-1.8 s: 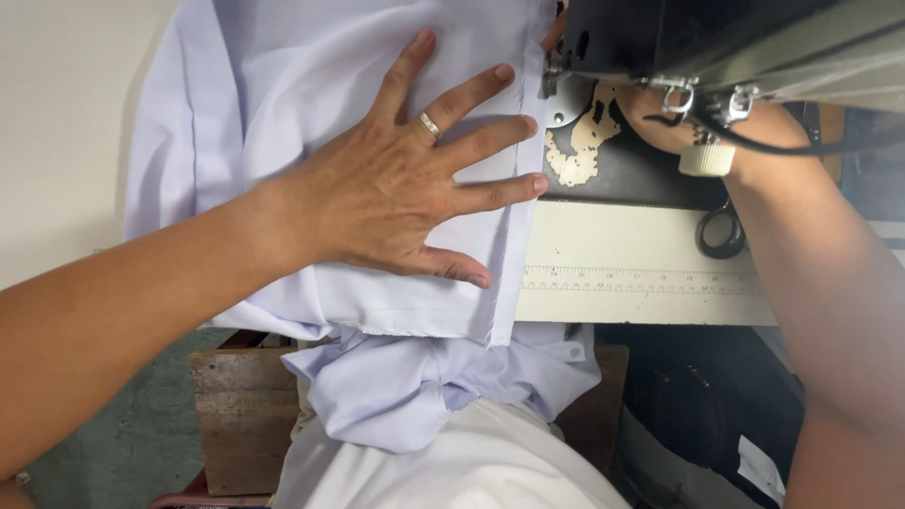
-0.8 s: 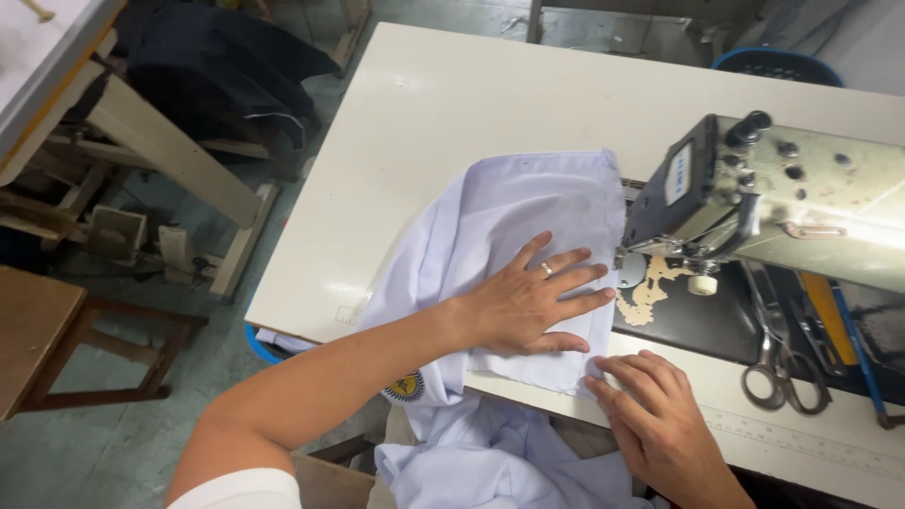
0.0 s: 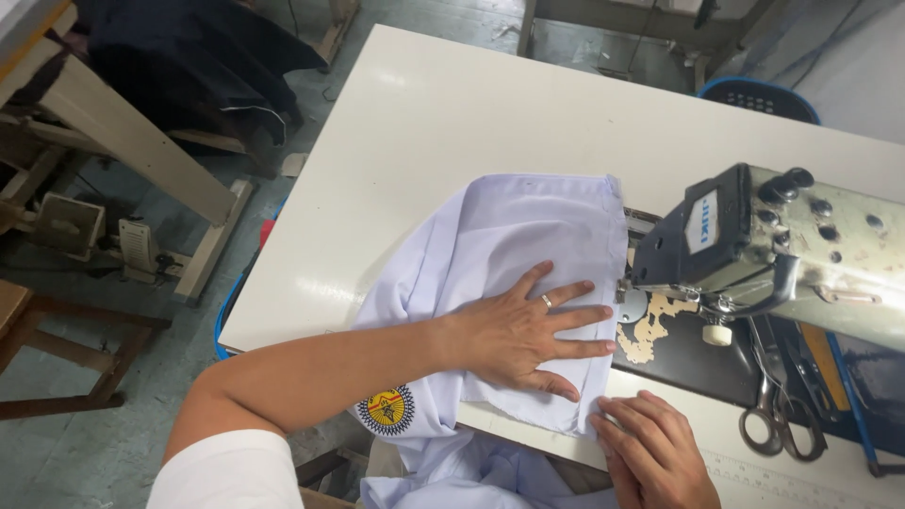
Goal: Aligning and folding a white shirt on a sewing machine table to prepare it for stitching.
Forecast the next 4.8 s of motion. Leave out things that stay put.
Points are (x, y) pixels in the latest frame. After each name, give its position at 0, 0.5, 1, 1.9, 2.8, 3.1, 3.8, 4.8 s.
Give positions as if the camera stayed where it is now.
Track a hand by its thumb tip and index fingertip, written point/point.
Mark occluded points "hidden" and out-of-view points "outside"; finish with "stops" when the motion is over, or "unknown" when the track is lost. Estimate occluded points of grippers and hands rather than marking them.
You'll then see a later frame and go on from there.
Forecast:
right hand: (607, 445)/(595, 422) (656, 420)/(651, 404) (664, 409)/(659, 436) (689, 436)/(664, 444) (652, 415)/(611, 427) (635, 396)/(623, 426) stops

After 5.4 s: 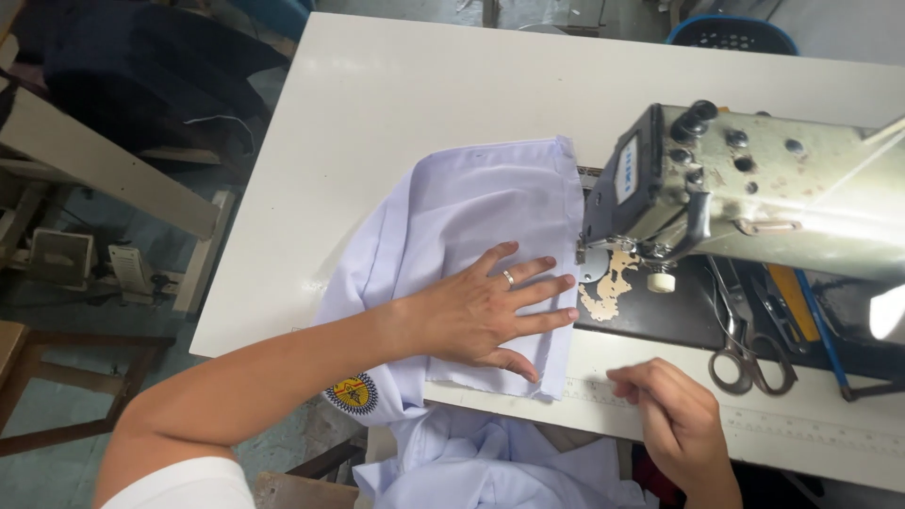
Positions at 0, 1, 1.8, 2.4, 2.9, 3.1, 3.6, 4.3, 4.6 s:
white shirt with yellow emblem: (445, 297) (442, 337) (446, 311) (441, 307) (454, 283) (450, 305) (465, 308) (420, 273) (426, 247)
left hand: (534, 379)/(572, 314) (535, 342)/(558, 285) (537, 379)/(578, 315) (530, 381)/(576, 308) (535, 360)/(583, 291) (541, 346)/(574, 290) outside/(419, 455) (435, 191)/(438, 120) (526, 321)/(536, 259)
right hand: (648, 384)/(611, 380) (556, 404)/(559, 383) (562, 400)/(570, 382) (652, 240)/(655, 244) (647, 288)/(650, 295) (584, 368)/(573, 338) (586, 364)/(576, 356) (582, 372)/(571, 358) (576, 366)/(572, 357)

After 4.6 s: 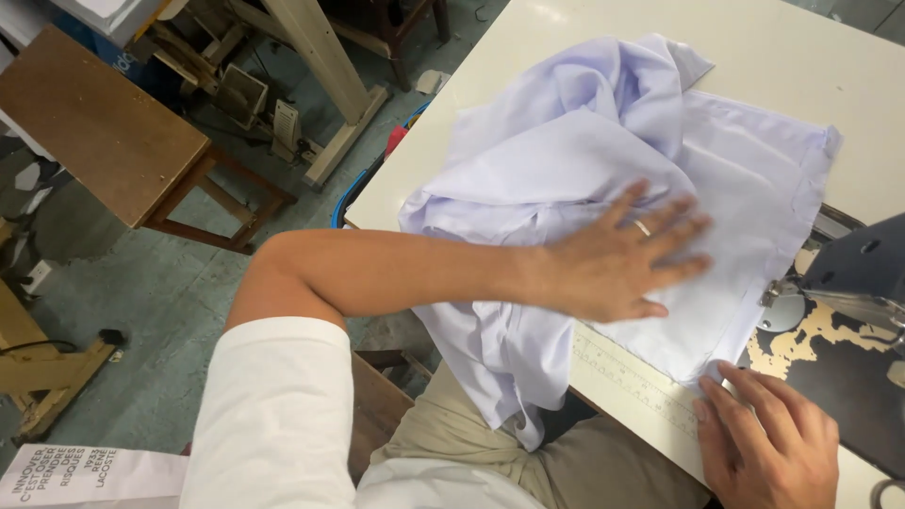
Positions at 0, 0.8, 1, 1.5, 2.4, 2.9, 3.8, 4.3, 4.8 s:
left hand: (670, 324)/(714, 267) (672, 390)/(717, 364) (672, 391)/(707, 365) stops
right hand: (705, 392)/(705, 382) (712, 397)/(712, 384) (722, 394)/(721, 381) (760, 383)/(758, 377) stops

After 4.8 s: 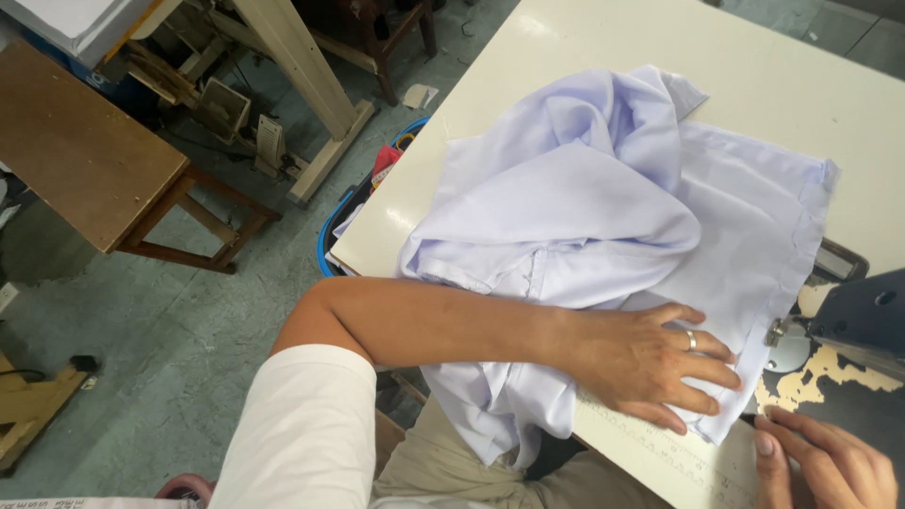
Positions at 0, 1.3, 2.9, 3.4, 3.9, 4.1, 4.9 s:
white shirt with yellow emblem: (601, 247) (598, 245) (617, 235) (601, 236) (598, 237) (595, 243) (588, 257)
left hand: (680, 429)/(714, 406) (691, 413)/(745, 388) (699, 428)/(752, 400) (694, 429)/(747, 391) (692, 429)/(758, 389) (686, 427)/(740, 389) (689, 393)/(727, 359)
right hand: (769, 420)/(761, 416) (704, 433)/(710, 410) unknown

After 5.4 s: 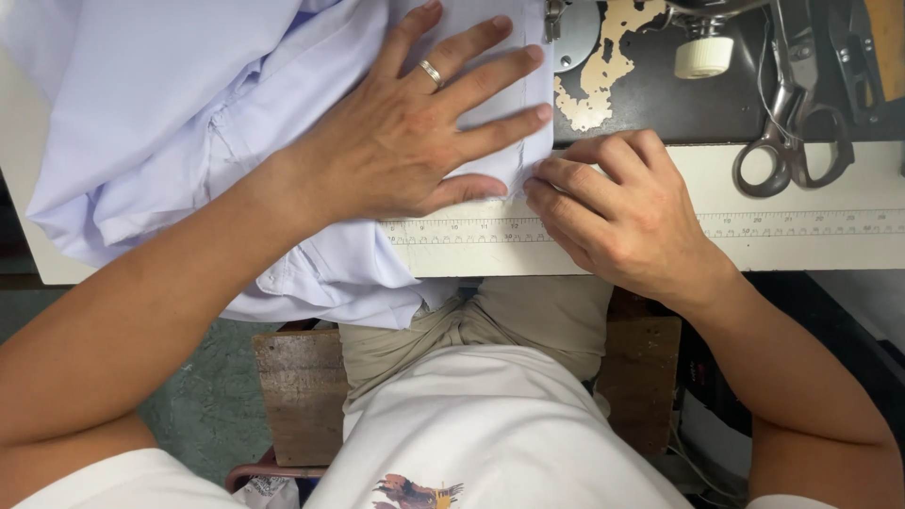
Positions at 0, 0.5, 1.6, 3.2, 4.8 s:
white shirt with yellow emblem: (276, 113) (275, 116) (224, 69) (258, 80) hidden
left hand: (502, 190)/(539, 111) (499, 234)/(554, 127) (469, 115)/(495, 94) (495, 202)/(536, 110) unknown
right hand: (529, 183)/(530, 183) (540, 208)/(539, 181) (547, 177)/(546, 140) (557, 164)/(553, 117) unknown

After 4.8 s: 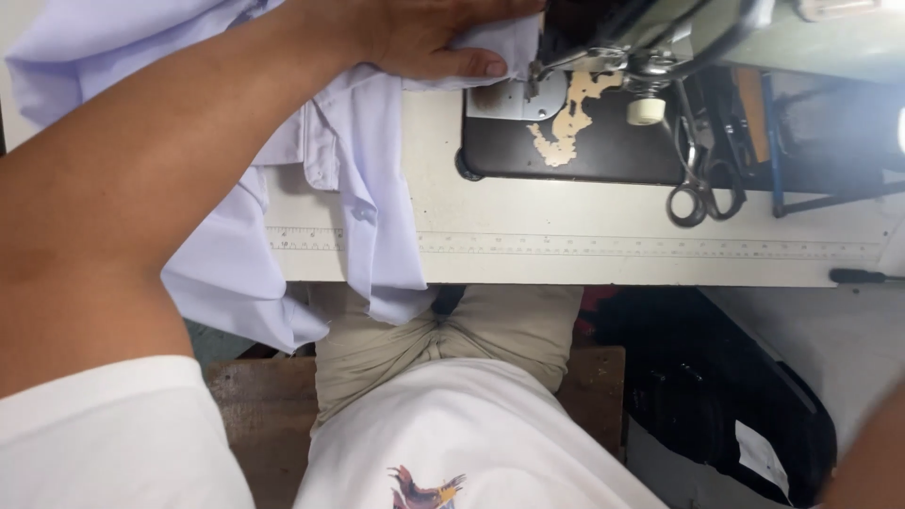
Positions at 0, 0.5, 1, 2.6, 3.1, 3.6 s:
white shirt with yellow emblem: hidden hidden (181, 144) (225, 178) (186, 152) (191, 145)

